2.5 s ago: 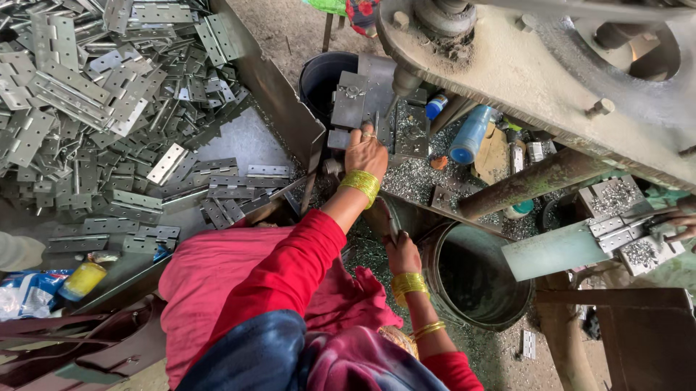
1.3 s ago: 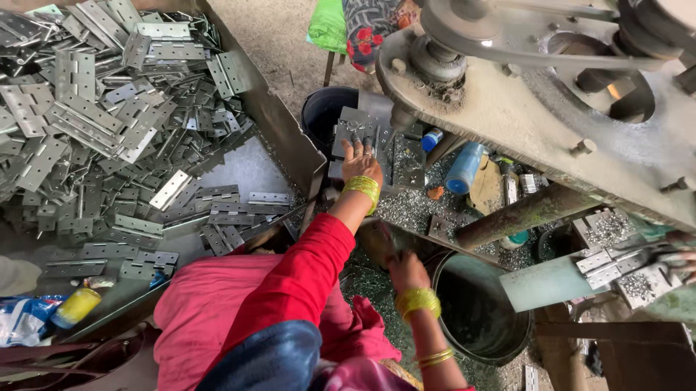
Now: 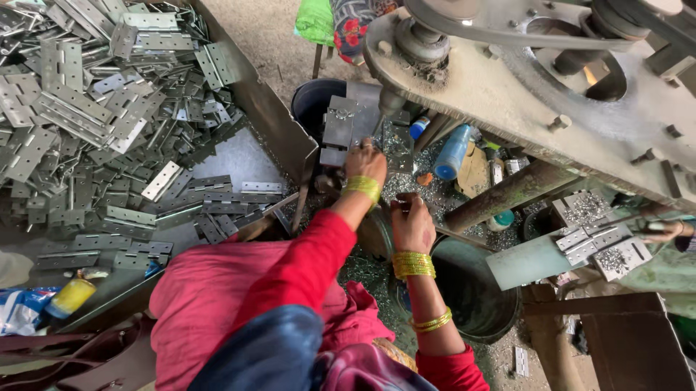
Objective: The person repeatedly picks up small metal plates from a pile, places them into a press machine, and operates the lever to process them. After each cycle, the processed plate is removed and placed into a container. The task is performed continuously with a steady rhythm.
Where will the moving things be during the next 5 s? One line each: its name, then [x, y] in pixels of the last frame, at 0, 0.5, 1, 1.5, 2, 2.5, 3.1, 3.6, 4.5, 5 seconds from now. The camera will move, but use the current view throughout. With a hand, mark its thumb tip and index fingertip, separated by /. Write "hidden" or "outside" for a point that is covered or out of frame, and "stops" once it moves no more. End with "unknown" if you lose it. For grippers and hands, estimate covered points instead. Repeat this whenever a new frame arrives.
curved metal press lever: [388, 204] [381, 211] [380, 229] [379, 240] [382, 242] [377, 197] [375, 198] [376, 201] [379, 215] [384, 232]
steel hinge: [370, 143] [366, 138] [363, 133] [359, 125] [360, 117] [357, 106] stops
small stack of steel hinges: [226, 203] [226, 203] [226, 203] [226, 203] [226, 203] [217, 218] [228, 204] [359, 151] [363, 146] [363, 142]
left hand: [373, 160]/[370, 162] [364, 164]/[358, 163] [363, 164]/[359, 165] [362, 143]/[356, 126] [374, 142]/[367, 139] [242, 204]/[237, 188] [224, 197]/[226, 198] [366, 174]/[360, 162] [365, 175]/[357, 177] [363, 172]/[356, 169]
right hand: [395, 200]/[401, 196] [384, 224]/[396, 217] [382, 249]/[390, 250] [379, 248]/[392, 250] [380, 260]/[391, 264] [396, 207]/[404, 208] [392, 212]/[401, 210] [387, 215]/[390, 211] [381, 238]/[396, 239] [383, 253]/[392, 253]

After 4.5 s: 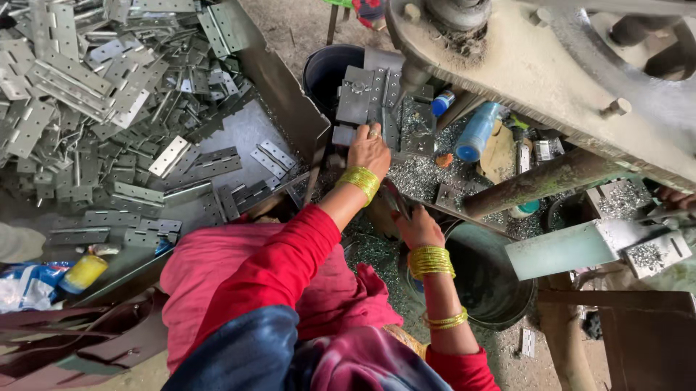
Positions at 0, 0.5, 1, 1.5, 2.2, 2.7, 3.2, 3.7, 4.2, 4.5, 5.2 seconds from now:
curved metal press lever: [394, 195] [397, 212] [395, 218] [395, 215] [394, 220] [394, 184] [395, 184] [395, 216] [395, 216] [396, 219] [401, 203]
small stack of steel hinges: [381, 123] [381, 119] [380, 103] [376, 103] [377, 94] [385, 150] [378, 135] [380, 119] [379, 110] [379, 99] [384, 89]
left hand: [381, 153]/[372, 154] [379, 150]/[371, 146] [382, 136]/[377, 125] [382, 133]/[379, 120] [384, 123]/[380, 110] [387, 151]/[391, 145] [382, 156]/[380, 150] [383, 140]/[377, 133] [384, 134]/[380, 122] [381, 127]/[377, 113] [341, 167]/[346, 148]
right hand: [395, 220]/[410, 221] [396, 234]/[405, 233] [392, 234]/[402, 237] [390, 236]/[402, 238] [390, 237]/[401, 239] [414, 187]/[420, 183] [410, 188]/[416, 189] [391, 237]/[400, 237] [390, 231]/[402, 233] [393, 233]/[405, 230] [404, 227]/[418, 226]

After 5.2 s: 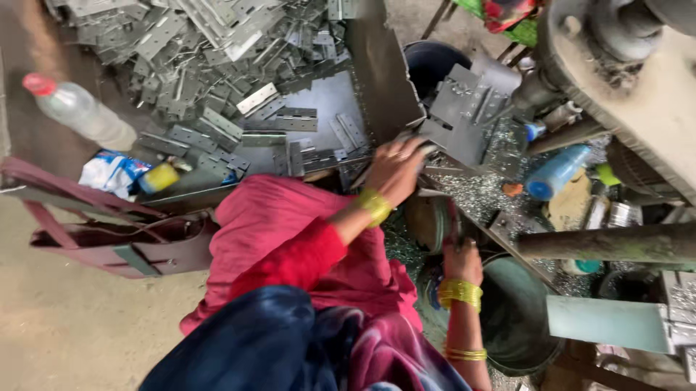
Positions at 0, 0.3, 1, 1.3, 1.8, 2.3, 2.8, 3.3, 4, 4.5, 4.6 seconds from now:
curved metal press lever: [452, 217] [449, 220] [444, 226] [457, 208] [451, 214] [452, 209] [443, 227] [446, 225] [446, 221] [439, 233] [440, 232]
small stack of steel hinges: [289, 159] [289, 156] [463, 151] [466, 134] [472, 130] [473, 121] [470, 119] [475, 110] stops
left hand: [414, 161]/[426, 145] [314, 177]/[298, 149] [455, 170]/[462, 156] [458, 164]/[451, 164] [454, 166]/[454, 150] [457, 148]/[456, 131] [454, 149]/[463, 132] [468, 137]/[470, 122] [464, 138]/[461, 126] [460, 138]/[462, 126] [464, 135]/[467, 120]
right hand: [448, 241]/[462, 245] [440, 241]/[453, 246] [434, 241]/[443, 245] [453, 223]/[468, 228] [444, 240]/[449, 240] [445, 236]/[452, 240] [435, 239]/[443, 246] [438, 241]/[444, 246] [442, 240]/[454, 246] [431, 245]/[438, 251] [431, 245]/[440, 251]

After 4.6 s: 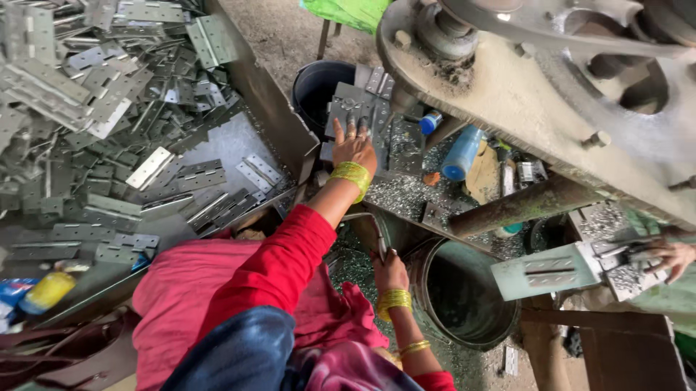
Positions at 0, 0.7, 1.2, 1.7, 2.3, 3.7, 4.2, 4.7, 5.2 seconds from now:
curved metal press lever: [380, 237] [394, 218] [393, 205] [381, 202] [384, 225] [383, 223] [387, 210] [388, 223] [381, 189]
small stack of steel hinges: [369, 117] [371, 123] [382, 132] [369, 145] [366, 133] [370, 115] [367, 113] [370, 108] [370, 108]
bunch of steel hinges: [224, 211] [224, 211] [224, 211] [224, 211] [224, 211] [224, 211] [224, 211] [224, 211] [238, 199]
left hand: [368, 143]/[367, 128] [369, 165]/[363, 145] [386, 155]/[384, 154] [367, 167]/[364, 154] [363, 159]/[362, 152] [367, 148]/[366, 132] [372, 137]/[367, 122] [334, 177]/[339, 160] [238, 214]/[230, 206]
right hand: [374, 252]/[386, 255] [400, 228]/[414, 218] [405, 201]/[405, 197] [394, 210]/[399, 205] [383, 241]/[394, 238] [384, 246]/[395, 246] [388, 234]/[397, 235] [387, 245]/[403, 244] [400, 205]/[411, 200]

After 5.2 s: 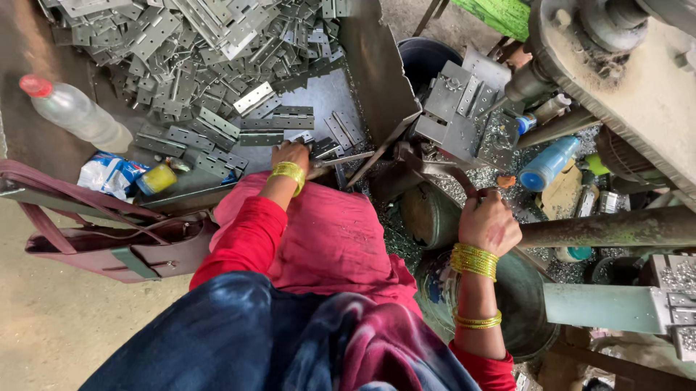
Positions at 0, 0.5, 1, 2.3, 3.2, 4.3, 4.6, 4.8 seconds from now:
curved metal press lever: [459, 177] [455, 177] [456, 180] [440, 216] [443, 214] [463, 196] [459, 188] [453, 196]
bunch of steel hinges: [315, 151] [317, 149] [385, 156] [457, 121] [467, 102] [474, 126] [462, 132] [464, 120]
left hand: [309, 165]/[304, 156] [315, 152]/[312, 146] [377, 141]/[382, 134] [449, 143]/[450, 130] [455, 131]/[457, 117] [476, 150]/[471, 140] [447, 159]/[444, 153] [455, 143]/[451, 134]
right hand: [475, 197]/[486, 196] [465, 199]/[474, 203] [461, 198]/[471, 204] [431, 232]/[443, 235] [439, 232]/[448, 235] [478, 197]/[482, 196] [464, 197]/[473, 194] [452, 212]/[466, 210]

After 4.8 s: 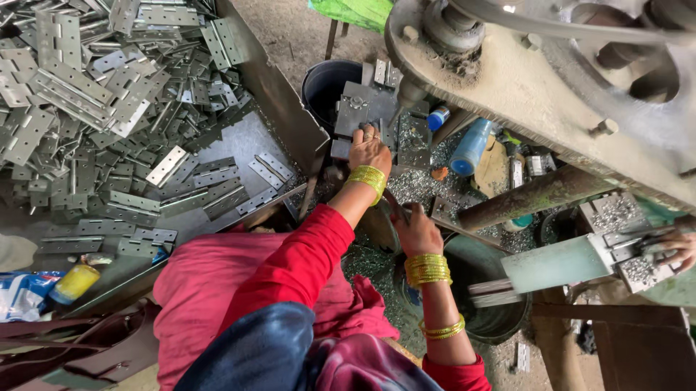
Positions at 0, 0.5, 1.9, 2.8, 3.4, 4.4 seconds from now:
curved metal press lever: [393, 202] [393, 208] [391, 233] [408, 223] [392, 217] [391, 226]
bunch of steel hinges: [378, 130] [378, 135] [383, 107] [381, 101] stops
bunch of dark steel hinges: [215, 172] [215, 172] [215, 172] [229, 179] [363, 171] [374, 134]
left hand: [379, 153]/[374, 144] [377, 163]/[371, 161] [389, 128]/[388, 108] [245, 182]/[238, 177] [353, 162]/[355, 154] [381, 152]/[376, 137]
right hand: [396, 218]/[409, 212] [393, 231]/[407, 227] [393, 246]/[405, 248] [400, 249]/[412, 254] [394, 239]/[408, 237] [386, 247]/[393, 253]

